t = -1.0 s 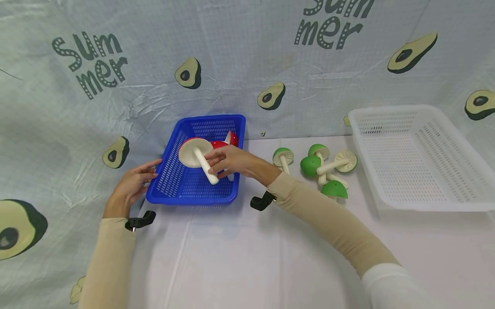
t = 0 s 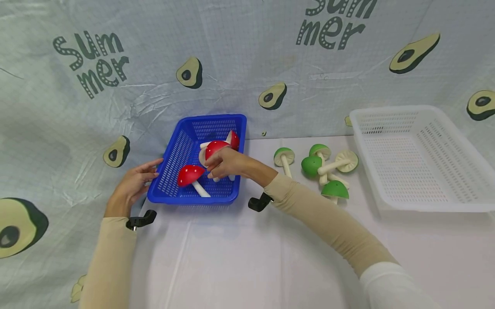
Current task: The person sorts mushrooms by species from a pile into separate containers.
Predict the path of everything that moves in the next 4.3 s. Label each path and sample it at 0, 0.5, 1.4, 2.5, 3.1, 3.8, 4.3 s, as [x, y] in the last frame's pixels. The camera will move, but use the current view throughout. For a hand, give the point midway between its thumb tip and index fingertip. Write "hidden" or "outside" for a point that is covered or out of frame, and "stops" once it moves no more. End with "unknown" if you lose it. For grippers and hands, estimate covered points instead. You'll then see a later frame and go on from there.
left hand: [157, 166] [157, 166] [157, 166] [155, 155] [194, 143] [240, 147] [267, 157]
right hand: [204, 170] [215, 166] [244, 158] [279, 149] [326, 142] [395, 141] [438, 141]

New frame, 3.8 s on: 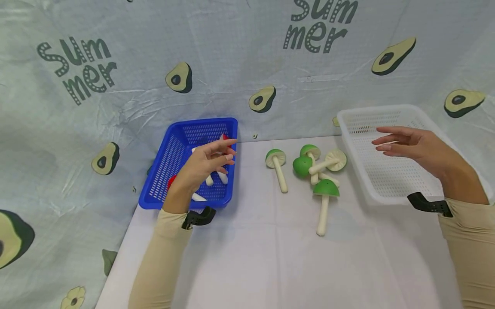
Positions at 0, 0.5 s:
left hand: [231, 149] [258, 158]
right hand: [379, 139] [419, 139]

